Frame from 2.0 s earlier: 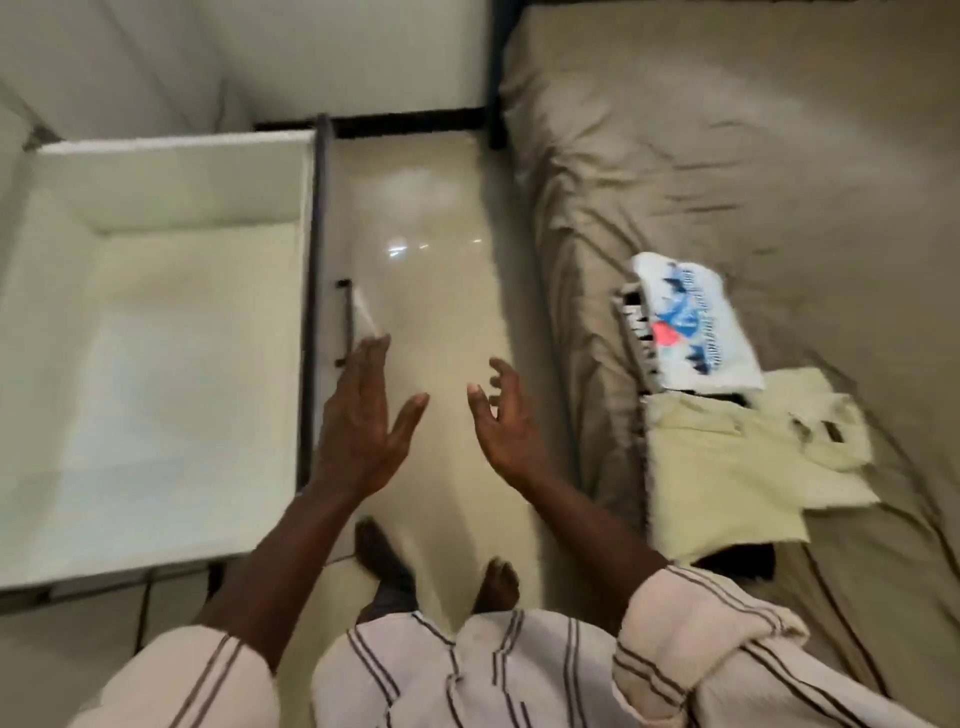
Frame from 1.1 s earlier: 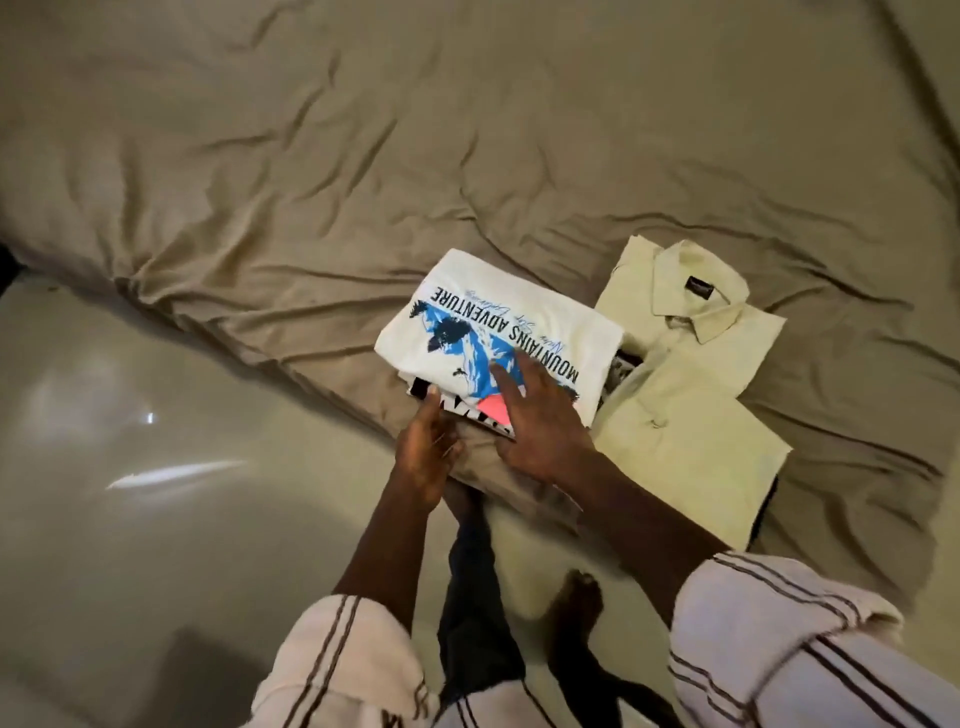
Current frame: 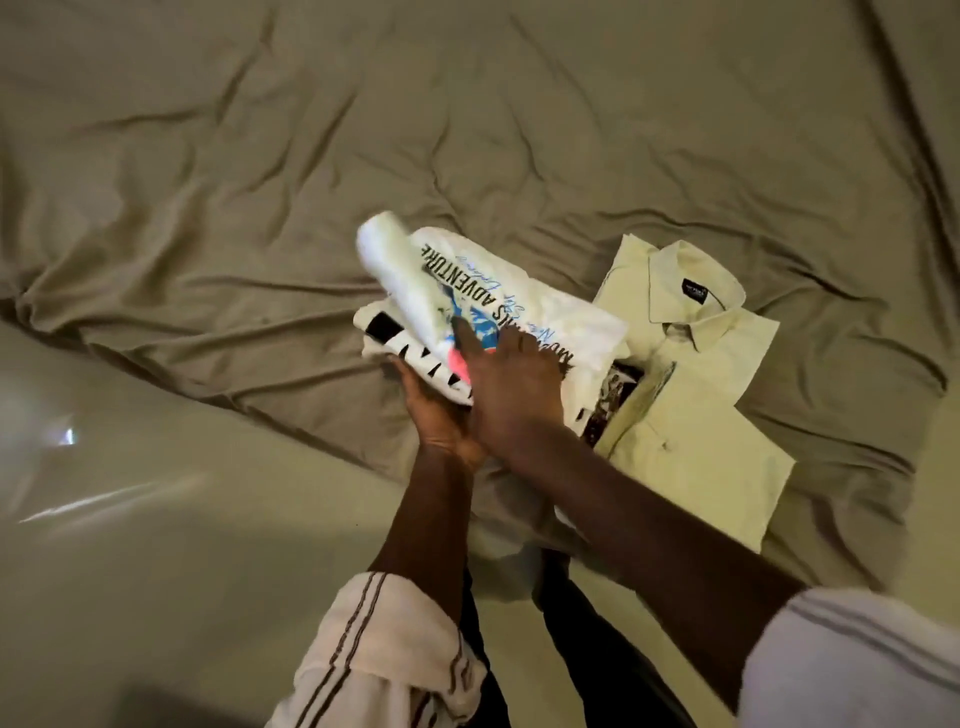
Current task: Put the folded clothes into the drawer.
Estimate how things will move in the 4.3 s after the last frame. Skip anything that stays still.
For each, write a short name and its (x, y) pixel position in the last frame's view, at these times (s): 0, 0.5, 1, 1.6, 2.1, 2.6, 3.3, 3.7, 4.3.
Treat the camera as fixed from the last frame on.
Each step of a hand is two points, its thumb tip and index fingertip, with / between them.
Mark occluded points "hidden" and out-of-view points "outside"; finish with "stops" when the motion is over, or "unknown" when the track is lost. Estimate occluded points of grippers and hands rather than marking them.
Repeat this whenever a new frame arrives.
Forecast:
white mountain print T-shirt: (487, 312) hidden hidden outside outside outside outside outside outside
black T-shirt with white lettering: (413, 353) hidden hidden outside outside outside outside stops

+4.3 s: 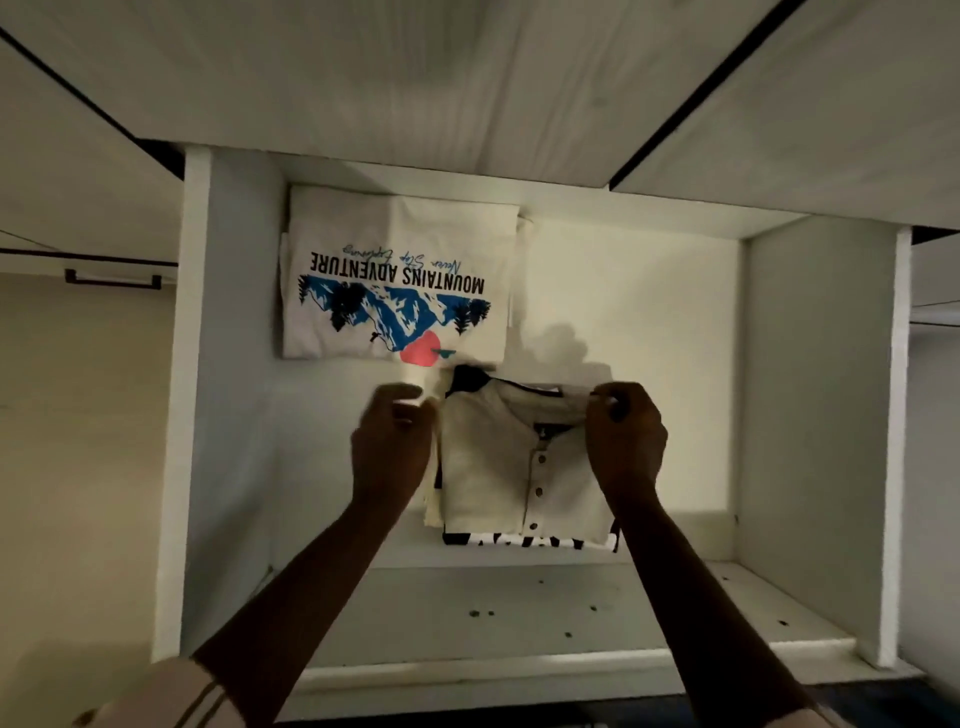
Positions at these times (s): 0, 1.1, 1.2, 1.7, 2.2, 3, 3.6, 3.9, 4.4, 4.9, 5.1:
grey buttoned shirt: (525, 462) (548, 454) (531, 439) (338, 457) (345, 463) stops
black T-shirt with white lettering: (528, 540) (528, 540) (528, 540) (528, 540) (528, 540) (554, 463) (613, 363) (616, 283) (606, 294) stops
cream T-shirt with striped shoulders: hidden hidden hidden hidden hidden (546, 473) (546, 473) (546, 473) (537, 465) (529, 479) (574, 478)
left hand: (431, 408)/(419, 397) (532, 501)/(530, 482) (522, 513)/(520, 481) (377, 533)/(376, 525) (412, 529)/(344, 541) (521, 503)/(483, 510) (606, 391)/(618, 383) (572, 350)/(566, 339) (490, 467)/(426, 453) (496, 511)/(469, 485) (532, 501)/(519, 467)
right hand: (602, 407)/(600, 391) (605, 498)/(606, 500) (598, 509)/(595, 501) (403, 406)/(398, 383) (483, 405)/(472, 387) (608, 490)/(633, 476) (684, 408)/(675, 380) (678, 338)/(683, 322) (598, 470)/(630, 455) (588, 505)/(590, 485) (659, 517)/(661, 504)

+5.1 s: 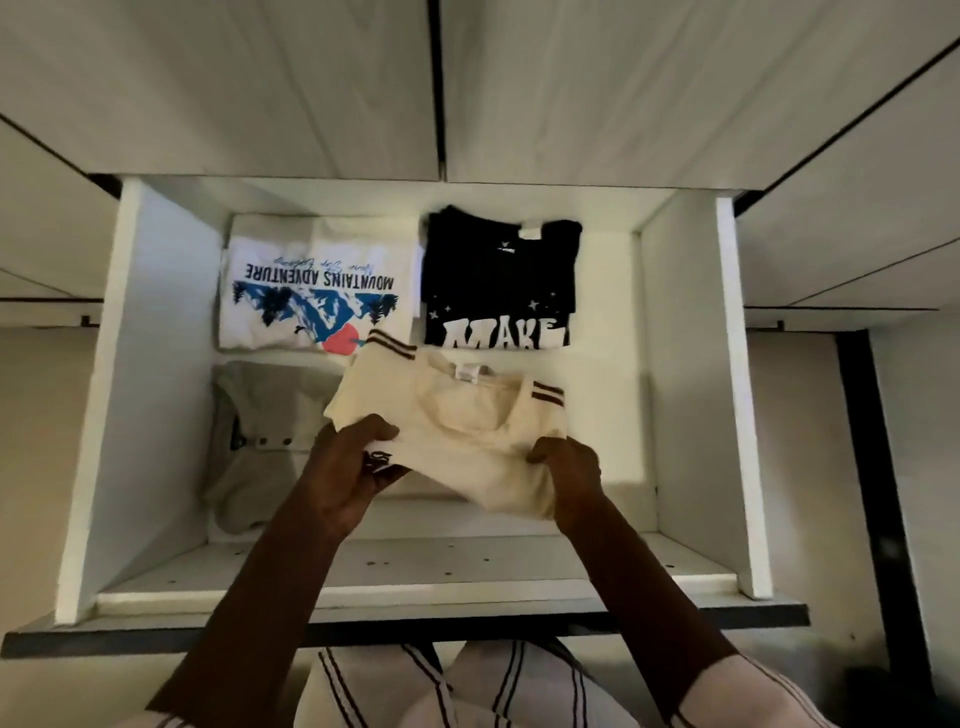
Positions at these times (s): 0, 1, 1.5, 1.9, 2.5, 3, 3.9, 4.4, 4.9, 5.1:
white drawer with dark front edge: (427, 398) (427, 398) (427, 398) (435, 400) (439, 239) (443, 233) (440, 214) (445, 200) stops
white drawer with wooden strip: hidden hidden hidden hidden hidden (448, 264) (439, 294) (433, 288) (437, 318) (438, 346)
cream T-shirt with striped shoulders: (453, 428) (600, 440) (601, 444) (601, 444) (601, 444) hidden hidden hidden hidden hidden
pale pink T-shirt: (420, 488) (445, 439) (449, 440) (449, 440) (449, 440) hidden hidden hidden hidden hidden
left hand: (395, 436)/(387, 409) (484, 486)/(463, 401) (463, 500)/(435, 455) (374, 661)/(378, 611) (382, 406)/(377, 377) (386, 181)/(374, 224) (464, 303)/(447, 306) (441, 324)/(430, 328) (452, 373)/(432, 355) (447, 423)/(433, 401)
right hand: (532, 460)/(535, 449) (541, 513)/(567, 458) (511, 529)/(517, 493) (452, 643)/(453, 583) (466, 402)/(498, 384) (467, 186)/(488, 223) (475, 236)/(473, 234) (477, 304)/(490, 269) (472, 368)/(482, 357) (474, 418)/(482, 405)

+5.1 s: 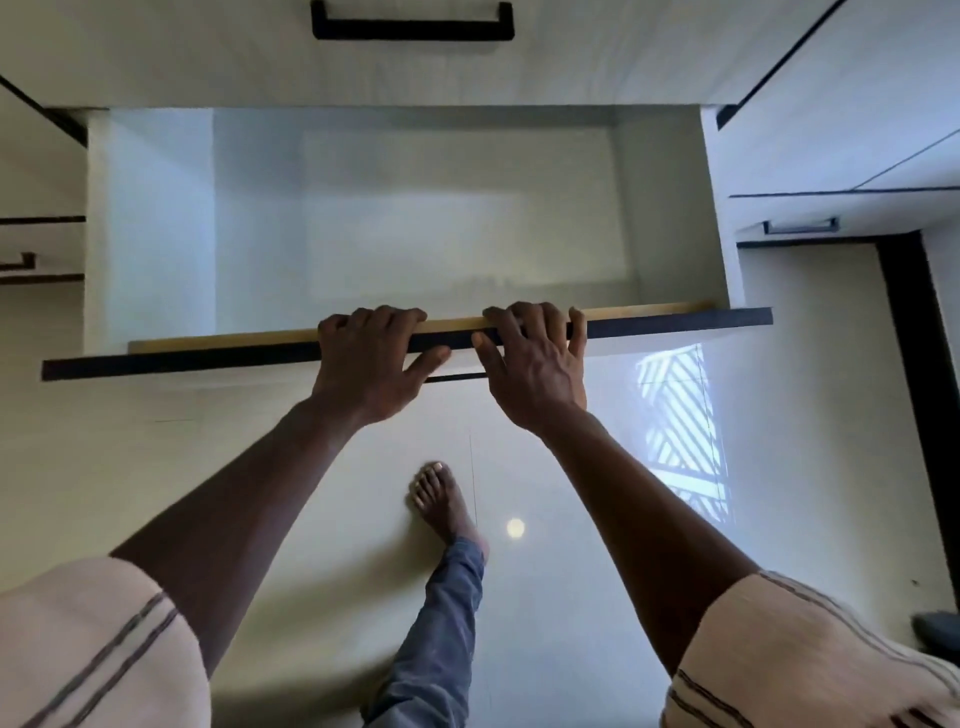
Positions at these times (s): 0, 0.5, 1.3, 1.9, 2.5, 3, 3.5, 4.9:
white drawer with wooden strip: (420, 225) (429, 324) (420, 349) stops
folded khaki shorts: hidden hidden hidden outside outside outside hidden (378, 329)
folded dark navy garment: hidden hidden hidden outside outside outside hidden (497, 301)
elephant print garment: hidden hidden hidden outside outside outside hidden (313, 315)
left hand: (442, 347)/(418, 324) (444, 526)/(427, 485) unknown
right hand: (481, 337)/(490, 322) (491, 513)/(503, 481) outside outside outside outside outside (499, 368)/(473, 379)

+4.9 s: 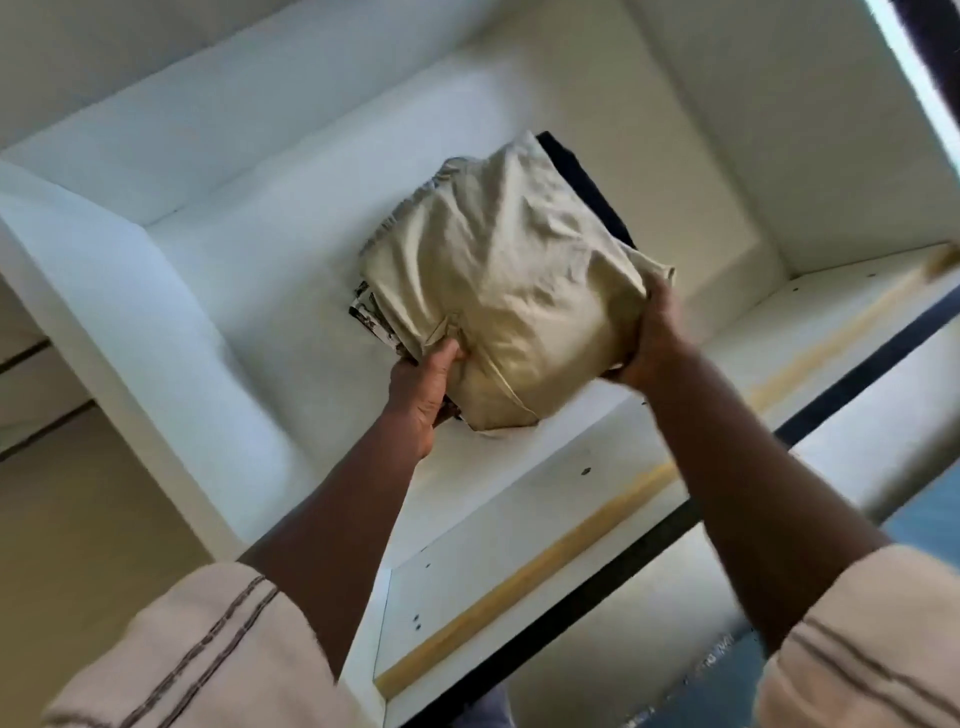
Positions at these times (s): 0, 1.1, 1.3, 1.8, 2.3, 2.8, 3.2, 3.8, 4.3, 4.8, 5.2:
folded khaki shorts: (502, 285) (305, 226) (319, 249) (268, 230) (265, 217) (272, 228) stops
folded dark navy garment: (585, 188) (543, 245) (543, 245) (530, 254) (531, 222) (571, 285) (501, 93) (451, 113) stops
pink floral garment: hidden hidden hidden hidden (529, 292) (529, 292) (529, 292) (564, 258) (616, 180) (595, 24) (600, 31)
elephant print garment: (375, 318) hidden hidden (516, 293) stops
left hand: (466, 348)/(451, 349) (263, 300)/(249, 312) (262, 289)/(177, 283) (358, 321)/(357, 203) (360, 327)/(364, 211) (466, 216)/(526, 265) (450, 67)/(455, 63) (471, 283)/(481, 249) (488, 199)/(475, 165) (475, 203)/(473, 162) (487, 208)/(480, 156)
right hand: (632, 263)/(602, 293) (355, 312)/(370, 300) (411, 323)/(411, 316) (523, 291)/(594, 317) (557, 225)/(552, 210) (638, 261)/(657, 246) (518, 173)/(521, 155) (548, 296)/(598, 319) (640, 213)/(614, 200) (588, 70)/(600, 82) (623, 98)/(585, 29)

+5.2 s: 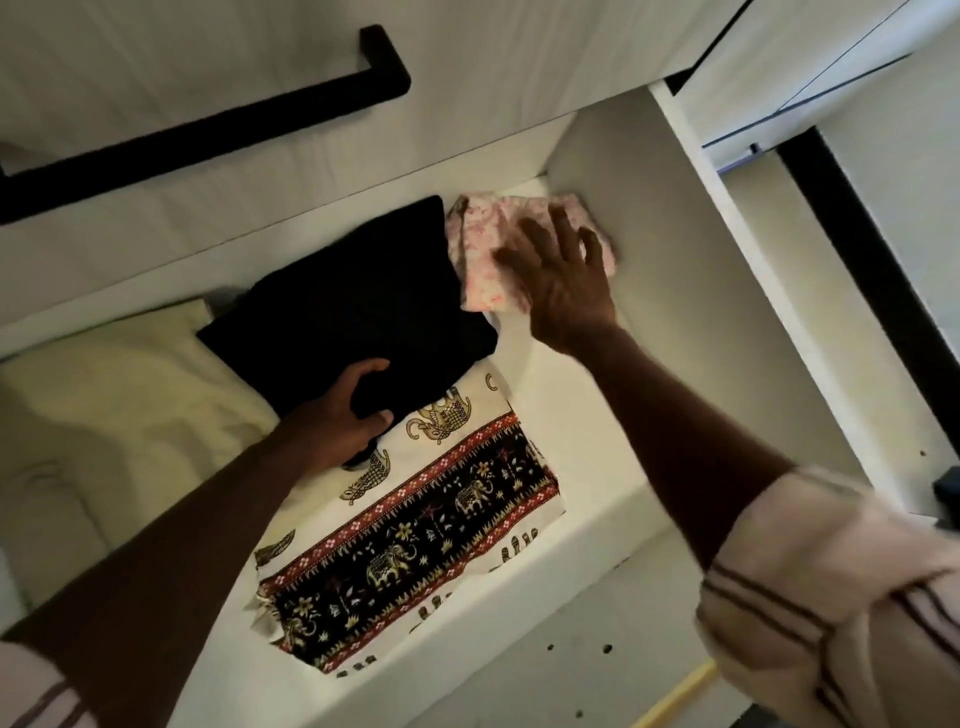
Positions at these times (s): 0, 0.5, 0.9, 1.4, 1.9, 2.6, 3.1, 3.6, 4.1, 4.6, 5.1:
pink floral garment: (522, 252) (527, 262) (535, 274) stops
elephant print garment: (408, 525) (408, 525) (408, 525) (400, 571) (385, 577) (388, 602) (414, 616) (592, 483) (585, 461) (583, 467) (564, 515)
pink square-patterned garment: hidden hidden hidden (420, 486) (420, 486) (420, 486) (420, 486) (420, 486) (420, 610) (286, 700) outside
left hand: (394, 410)/(389, 359) (385, 420)/(383, 367) (394, 416)/(390, 362) (372, 497)/(366, 442) (405, 513)/(429, 438) (402, 556)/(429, 489) (405, 708)/(451, 602) (590, 444)/(590, 361) (444, 605)/(431, 509) (366, 690)/(354, 565) (358, 677)/(351, 565)
right hand: (547, 306)/(511, 242) (488, 281)/(515, 222) (492, 324)/(536, 287) (427, 528)/(432, 484) (484, 535)/(497, 488) (482, 545)/(548, 517) (630, 558)/(565, 528) (595, 514)/(610, 531) (518, 483)/(590, 416) (512, 500)/(587, 433) (506, 560)/(574, 503)

